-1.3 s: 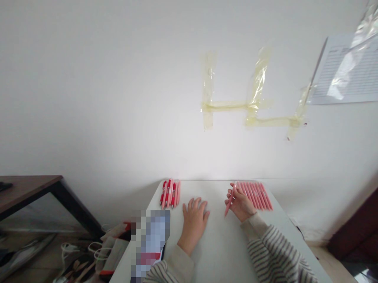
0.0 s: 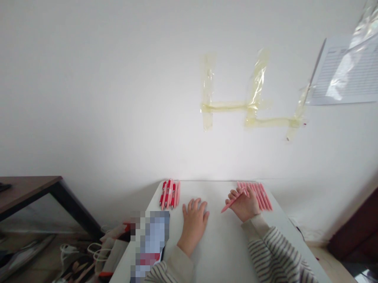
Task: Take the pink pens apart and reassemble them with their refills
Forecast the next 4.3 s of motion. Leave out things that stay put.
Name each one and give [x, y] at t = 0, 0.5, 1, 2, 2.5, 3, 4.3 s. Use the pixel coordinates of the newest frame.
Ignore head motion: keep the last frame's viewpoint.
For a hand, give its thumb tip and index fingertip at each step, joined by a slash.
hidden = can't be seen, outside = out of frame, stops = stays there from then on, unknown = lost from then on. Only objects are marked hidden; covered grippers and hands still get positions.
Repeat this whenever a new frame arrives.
pink pen: [233, 201] [234, 201] [234, 201] [233, 198] [236, 195] stops
right hand: [247, 185]/[240, 196] [244, 186]/[241, 196] [244, 185]/[241, 195] [240, 187]/[236, 185] [235, 187]/[240, 181] [237, 191]/[233, 186] [237, 193]/[233, 185]

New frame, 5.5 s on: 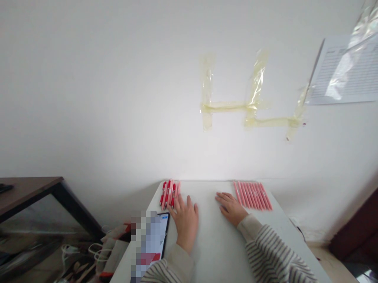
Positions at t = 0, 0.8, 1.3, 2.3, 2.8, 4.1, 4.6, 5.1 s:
pink pen with refill: [179, 190] [186, 191] [190, 192] [207, 198] [209, 204] stops
left hand: [193, 204]/[189, 197] [193, 203]/[185, 195] [188, 205]/[190, 200] [194, 205]/[197, 203] [199, 205]/[201, 204] [203, 206]/[206, 207] [199, 207]/[204, 207] [198, 207]/[203, 207]
right hand: [222, 208]/[215, 198] [222, 208]/[215, 198] [222, 208]/[215, 198] [225, 200]/[217, 192] [220, 203]/[217, 200] stops

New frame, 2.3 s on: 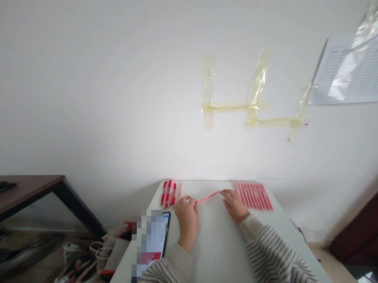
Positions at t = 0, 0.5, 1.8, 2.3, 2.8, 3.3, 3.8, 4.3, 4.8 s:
left hand: [195, 205]/[197, 203] [200, 205]/[202, 204] [203, 206]/[206, 207] [200, 207]/[205, 207] [198, 206]/[203, 207] [199, 206]/[205, 206] [200, 207]/[204, 208] stops
right hand: [225, 200]/[218, 192] [221, 203]/[217, 200] [220, 201]/[218, 201] [221, 201]/[217, 201] [220, 203]/[216, 202] [221, 203]/[216, 202] [222, 202]/[218, 201] [222, 200]/[219, 196] [223, 199]/[221, 199]

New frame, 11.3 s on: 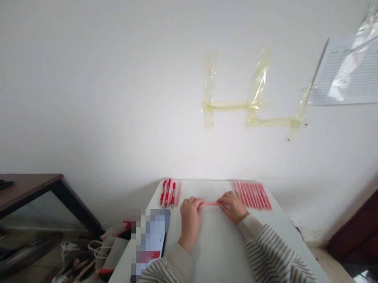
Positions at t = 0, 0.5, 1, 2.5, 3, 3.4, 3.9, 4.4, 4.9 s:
pink pen with refill: [209, 204] [209, 204] [209, 203] [205, 199] [201, 198] [197, 199] [197, 198] [197, 198] [198, 196]
pink pen barrel: hidden hidden hidden [225, 194] [225, 194] [225, 194] [224, 194] [224, 195] [219, 204]
left hand: [202, 205]/[204, 204] [202, 204]/[204, 204] [201, 204]/[204, 204] [196, 203]/[198, 201] [195, 202]/[196, 201] [191, 204]/[191, 205] [192, 206]/[191, 205] [194, 206]/[192, 203] [208, 210]/[210, 210]
right hand: [219, 204]/[217, 204] [220, 204]/[215, 200] [221, 205]/[216, 202] [226, 197]/[222, 193] [226, 197]/[223, 193] [227, 197]/[223, 193] [226, 197]/[223, 194] [225, 197]/[223, 194] [221, 203]/[216, 201]

